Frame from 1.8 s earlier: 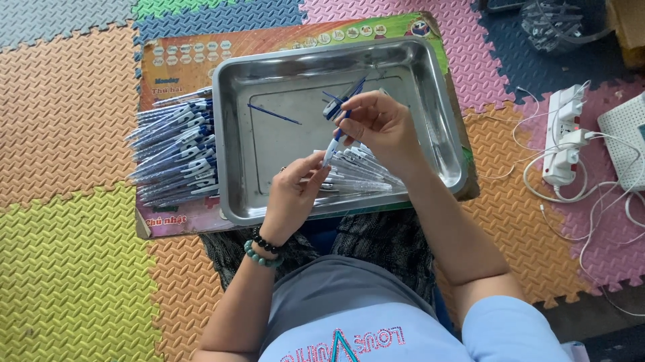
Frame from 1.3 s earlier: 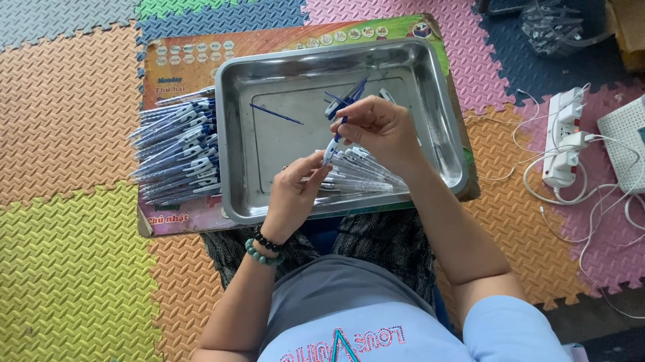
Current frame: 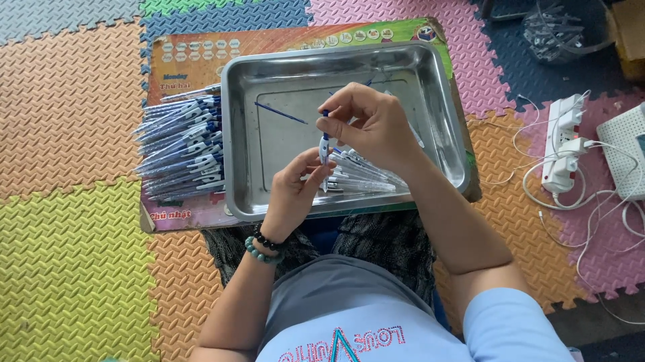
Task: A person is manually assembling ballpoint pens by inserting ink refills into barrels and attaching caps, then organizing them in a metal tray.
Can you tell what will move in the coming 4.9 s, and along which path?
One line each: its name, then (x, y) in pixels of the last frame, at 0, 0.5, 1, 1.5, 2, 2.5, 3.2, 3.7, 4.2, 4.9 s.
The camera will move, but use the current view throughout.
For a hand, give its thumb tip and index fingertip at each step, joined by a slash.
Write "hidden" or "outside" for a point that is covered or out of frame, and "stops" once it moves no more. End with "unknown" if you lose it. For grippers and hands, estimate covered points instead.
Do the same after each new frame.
clear pen barrel with white clip: (324, 157) (325, 154) (325, 153) (326, 151) (326, 151) (327, 151) (171, 125) (176, 123) (169, 135) (169, 135)
blue pen plunger: (326, 125) (331, 120) (333, 125) (340, 129) (341, 131) (341, 132) hidden hidden hidden hidden
clear pen barrel with white clip: (391, 99) (391, 99) (391, 99) (391, 99) (391, 99) (391, 99) (391, 99) (391, 99) (384, 104) (374, 112)
left hand: (326, 169)/(329, 147) (324, 169)/(326, 145) (324, 168)/(327, 147) (319, 165)/(323, 148) (322, 165)/(324, 150) (319, 165)/(324, 151) (167, 131)/(169, 123) (177, 132)/(180, 116) (322, 183)/(321, 176) (329, 168)/(329, 156)
right hand: (323, 125)/(323, 110) (329, 119)/(326, 102) (336, 119)/(333, 115) (343, 130)/(344, 128) (342, 129)/(348, 134) (343, 131)/(341, 131) (373, 119)/(372, 113) (392, 113)/(390, 110) (366, 107)/(368, 105) (370, 116)/(367, 85)

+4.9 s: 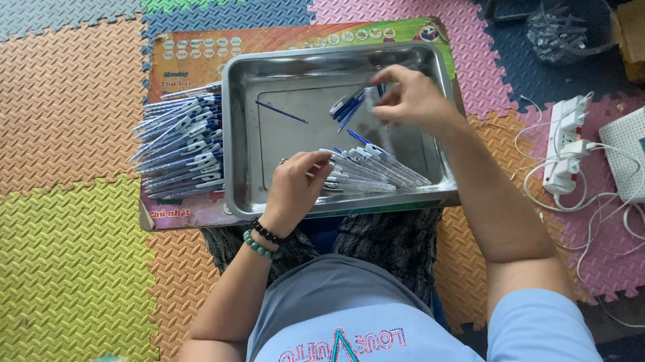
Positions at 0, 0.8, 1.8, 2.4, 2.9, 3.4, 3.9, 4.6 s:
clear pen barrel with white clip: (377, 113) (320, 141) (332, 143) (329, 149) (334, 151) (335, 153) (332, 151) (331, 149)
blue ink refill: hidden (384, 89) (393, 108) (398, 108) (356, 98) (349, 91) (335, 144) (332, 160)
left hand: (330, 169)/(330, 157) (324, 170)/(320, 141) (330, 170)/(331, 147) (334, 173)/(334, 151) (338, 177)/(337, 157) (339, 176)/(338, 159) (337, 177)/(334, 150) (339, 176)/(337, 156)
right hand: (372, 117)/(369, 85) (372, 117)/(375, 116) (373, 83)/(373, 78) (400, 110)/(396, 91) (358, 106)/(357, 60) (347, 100)/(348, 70) (349, 106)/(343, 94) (381, 102)/(381, 83)

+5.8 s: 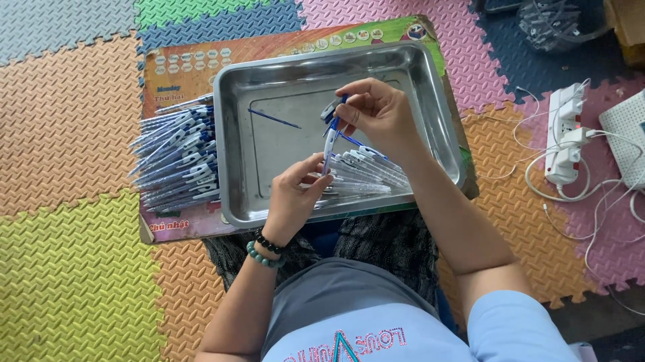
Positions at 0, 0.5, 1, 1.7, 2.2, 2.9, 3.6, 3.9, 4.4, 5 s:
clear pen barrel with white clip: (329, 151) (329, 152) (327, 149) (326, 148) (326, 147) (318, 145) (165, 140) (160, 134) (159, 136) hidden
clear pen barrel with white clip: hidden hidden hidden hidden hidden hidden (376, 167) (371, 165) (364, 162) (298, 141)
left hand: (330, 178)/(324, 151) (330, 179)/(326, 152) (329, 175)/(324, 148) (328, 172)/(324, 152) (328, 172)/(324, 152) (321, 173)/(316, 150) (158, 162)/(166, 146) (169, 158)/(175, 135) (315, 172)/(319, 154) (314, 169)/(308, 147)
right hand: (341, 109)/(338, 94) (338, 116)/(336, 104) (339, 113)/(333, 105) (334, 119)/(333, 120) (337, 119)/(333, 120) (339, 112)/(334, 107) (348, 103)/(343, 101) (352, 151)/(350, 147) (353, 160)/(352, 154) (371, 60)/(369, 49)

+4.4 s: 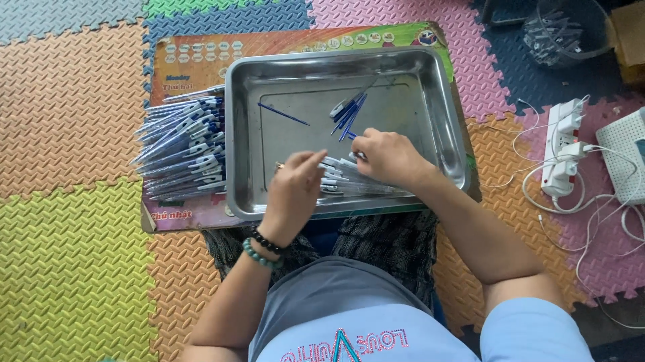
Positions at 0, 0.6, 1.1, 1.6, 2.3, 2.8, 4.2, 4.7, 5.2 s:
clear pen barrel with white clip: (371, 164) (310, 138) (307, 139) (310, 140) (311, 140) (307, 140) (336, 146) (295, 135) (291, 130)
left hand: (322, 171)/(327, 153) (323, 168)/(318, 145) (321, 165)/(312, 144) (323, 165)/(318, 146) (327, 164)/(319, 149) (326, 163)/(316, 149) (329, 170)/(329, 148) (302, 156)/(300, 136) (305, 156)/(297, 135)
right hand: (359, 161)/(358, 155) (385, 63)/(384, 53) (387, 96)/(383, 85) (370, 121)/(369, 120) (332, 137)/(332, 131) (317, 156)/(318, 151) (348, 116)/(350, 111) (340, 113)/(340, 112) (365, 144)/(365, 142)

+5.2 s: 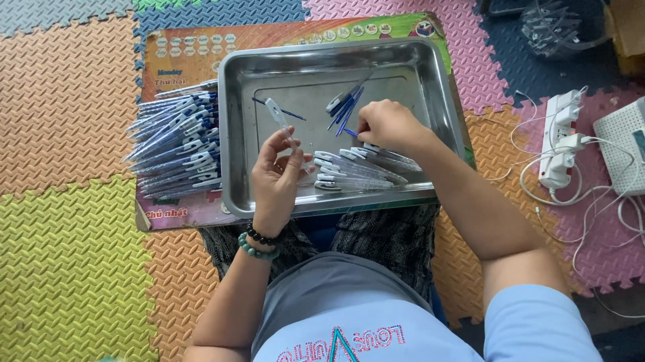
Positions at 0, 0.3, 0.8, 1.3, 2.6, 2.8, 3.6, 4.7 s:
clear pen barrel with white clip: (285, 125) (321, 139) (330, 141) (335, 146) (307, 126) (307, 126) (296, 124) (295, 125)
blue ink refill: (357, 136) (356, 134) (367, 83) (364, 85) (305, 137) (305, 137) (297, 136) (297, 137)
left hand: (300, 151)/(292, 129) (322, 164)/(319, 143) (326, 167)/(328, 147) (327, 168)/(332, 150) (303, 152)/(302, 132) (303, 152)/(302, 132) (296, 151)/(296, 129) (293, 152)/(296, 131)
right hand: (361, 138)/(361, 136) (363, 136)/(355, 129) (371, 69)/(385, 39) (365, 76)/(378, 46) (362, 165)/(351, 151) (365, 161)/(354, 143) (355, 129)/(354, 126) (345, 113)/(346, 110)

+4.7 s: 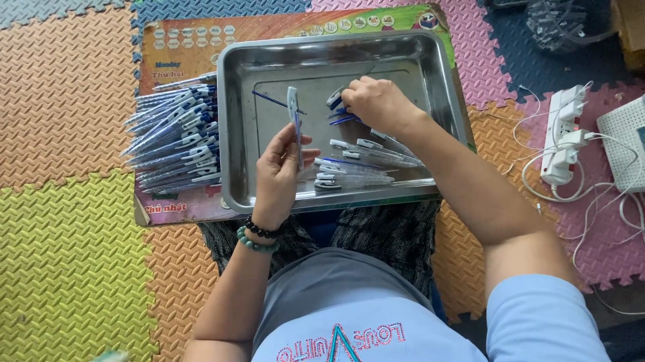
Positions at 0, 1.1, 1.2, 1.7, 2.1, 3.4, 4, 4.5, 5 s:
clear pen barrel with white clip: (296, 119) (314, 127) (314, 127) (323, 134) (331, 134) (323, 133) (302, 130) (166, 131) (166, 116)
blue ink refill: (298, 131) (312, 138) (312, 138) (319, 144) (327, 144) (320, 145) (298, 141) hidden hidden
blue pen plunger: (343, 106) (342, 93) (343, 93) (357, 98) (358, 93) (336, 106) (316, 99) hidden hidden
left hand: (294, 146)/(298, 125) (311, 152)/(312, 130) (311, 153)/(313, 130) (313, 155)/(319, 133) (320, 159)/(326, 134) (318, 160)/(321, 135) (295, 151)/(293, 126) (158, 155)/(167, 136) (161, 143)/(167, 119)
right hand: (347, 107)/(348, 103) (340, 95)/(342, 89) (342, 95)/(343, 90) (354, 106)/(353, 97) (349, 105)/(353, 80) (337, 105)/(338, 103) (347, 99)/(344, 87) (353, 86)/(352, 81) (357, 91)/(355, 89)

